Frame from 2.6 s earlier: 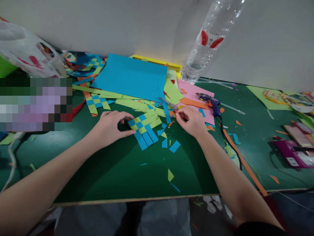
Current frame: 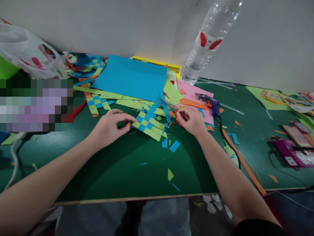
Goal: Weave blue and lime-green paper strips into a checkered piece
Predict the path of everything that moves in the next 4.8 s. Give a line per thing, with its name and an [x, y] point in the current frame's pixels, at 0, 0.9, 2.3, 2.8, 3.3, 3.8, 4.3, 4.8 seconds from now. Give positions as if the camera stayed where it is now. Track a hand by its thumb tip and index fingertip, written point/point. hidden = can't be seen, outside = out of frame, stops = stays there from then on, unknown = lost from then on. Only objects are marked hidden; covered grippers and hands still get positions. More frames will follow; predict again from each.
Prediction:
blue and lime-green woven paper piece: [149, 123] [145, 127] [146, 129] stops
left hand: [130, 123]/[135, 122] [133, 125]/[134, 120] [139, 133]/[140, 123] [136, 128]/[139, 121] [138, 132]/[139, 122] [143, 137]/[144, 128] [145, 141]/[151, 136] [143, 137]/[150, 135]
right hand: [178, 113]/[178, 116] [178, 113]/[178, 116] [158, 140]/[160, 133] [158, 140]/[160, 134] [159, 135]/[160, 132] [167, 123]/[168, 126] [172, 118]/[173, 123] [174, 117]/[174, 122]

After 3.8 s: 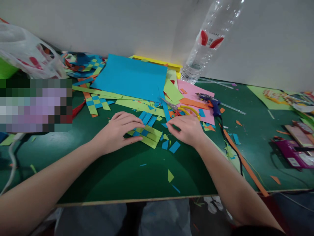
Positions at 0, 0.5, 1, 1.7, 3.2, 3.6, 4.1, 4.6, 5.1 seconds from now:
dark blue hot glue gun: [210, 102] [210, 102] [210, 102] [210, 102] [200, 91] [176, 105] [162, 116] stops
left hand: [142, 138]/[144, 129] [144, 141]/[151, 137] [142, 138]/[150, 136] [140, 135]/[149, 133] [133, 124]/[136, 122] [133, 123]/[134, 124] stops
right hand: [167, 123]/[168, 127] [172, 118]/[173, 123] [174, 117]/[174, 123] [181, 112]/[180, 116] [205, 104]/[207, 97] [176, 116]/[184, 104] [169, 124]/[170, 112] stops

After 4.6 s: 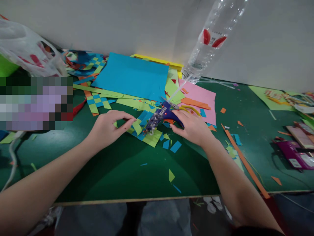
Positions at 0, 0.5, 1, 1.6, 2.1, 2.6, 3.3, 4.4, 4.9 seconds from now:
blue and lime-green woven paper piece: [145, 128] [145, 128] [145, 128] [146, 128] [146, 129] [151, 130] [153, 131] [153, 128] [153, 128]
dark blue hot glue gun: [162, 115] [162, 116] [162, 116] [163, 116] [165, 116] [171, 114] [171, 116] [213, 95] [211, 101]
left hand: [133, 120]/[134, 122] [133, 120]/[134, 122] [133, 120]/[134, 122] [133, 120]/[134, 123] [133, 120]/[134, 123] [133, 121]/[134, 122] [133, 121]/[134, 122] [134, 123]/[135, 124] [137, 128]/[139, 128]
right hand: [171, 123]/[170, 111] [171, 123]/[170, 113] [172, 123]/[170, 113] [172, 124]/[171, 112] [172, 127]/[173, 111] [179, 123]/[178, 107] [181, 123]/[178, 109] [211, 102]/[220, 100] [209, 106]/[222, 99]

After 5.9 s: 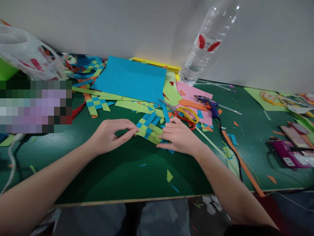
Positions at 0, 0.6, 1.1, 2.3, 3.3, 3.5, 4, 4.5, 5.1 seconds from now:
scissors with red and yellow handles: [178, 112] [178, 112] [178, 112] [180, 104] [167, 127] [167, 127] [171, 127] stops
left hand: [135, 130]/[137, 133] [135, 130]/[139, 132] [134, 128]/[138, 125] [133, 127]/[134, 125] [134, 127]/[133, 126] [135, 129]/[134, 127] [134, 129]/[134, 128] [137, 133]/[137, 136] [137, 134]/[137, 137]
right hand: [156, 146]/[161, 139] [153, 144]/[155, 137] [160, 132]/[162, 135] [183, 114]/[186, 107] [168, 121]/[176, 124] [168, 122]/[176, 124] [171, 121]/[179, 124] [170, 123]/[176, 125] [171, 123]/[180, 125]

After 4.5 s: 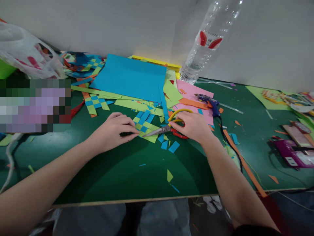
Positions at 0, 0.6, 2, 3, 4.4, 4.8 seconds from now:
blue and lime-green woven paper piece: [145, 126] [145, 126] [145, 125] [146, 126] [141, 129] [141, 131]
scissors with red and yellow handles: [169, 128] [172, 128] [172, 127] [177, 116] stops
left hand: [136, 133]/[137, 135] [137, 134]/[136, 136] [137, 135]/[135, 137] [137, 134]/[135, 137] [135, 130]/[134, 122] [135, 131]/[135, 123]
right hand: [170, 122]/[176, 124] [172, 123]/[180, 125] [172, 121]/[180, 124] [181, 110]/[185, 114] [185, 112]/[189, 116] [186, 112]/[190, 117]

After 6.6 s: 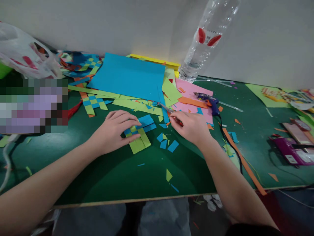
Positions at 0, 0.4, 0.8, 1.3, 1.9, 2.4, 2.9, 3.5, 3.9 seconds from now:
left hand: [139, 134]/[140, 128] [144, 153]/[150, 150] [142, 156]/[150, 151] [138, 144]/[144, 145] [136, 131]/[136, 132] [133, 125]/[132, 124] [135, 124]/[134, 123] [133, 123]/[133, 122] [132, 122]/[132, 122]
right hand: [173, 117]/[171, 118] [172, 117]/[172, 119] [173, 117]/[172, 119] [174, 116]/[172, 118] [174, 116]/[174, 117] [177, 114]/[176, 116] [202, 101]/[200, 103] [206, 107]/[213, 105] [212, 107]/[219, 107]

